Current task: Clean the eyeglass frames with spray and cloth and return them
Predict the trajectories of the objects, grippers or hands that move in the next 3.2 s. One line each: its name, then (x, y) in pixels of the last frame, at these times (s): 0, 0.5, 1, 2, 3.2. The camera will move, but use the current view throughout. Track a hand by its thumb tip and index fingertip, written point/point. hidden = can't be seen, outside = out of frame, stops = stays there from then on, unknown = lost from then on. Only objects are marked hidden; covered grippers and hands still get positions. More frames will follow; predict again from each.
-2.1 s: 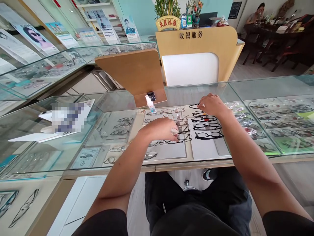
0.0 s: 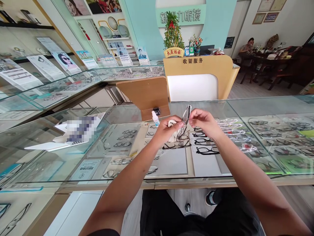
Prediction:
black-rimmed eyeglasses: (185, 121) (186, 121) (185, 120) (179, 118) (172, 113)
white cleaning cloth: (173, 129) (173, 129) (171, 127) (169, 125) (166, 124)
left hand: (184, 123)/(182, 126) (185, 123)/(183, 125) (182, 121)/(181, 123) (178, 117)/(177, 120) (173, 115)/(172, 117)
right hand: (186, 124)/(191, 121) (190, 121)/(193, 120) (197, 116)/(199, 116) (193, 120)/(191, 121) (193, 124)/(189, 110)

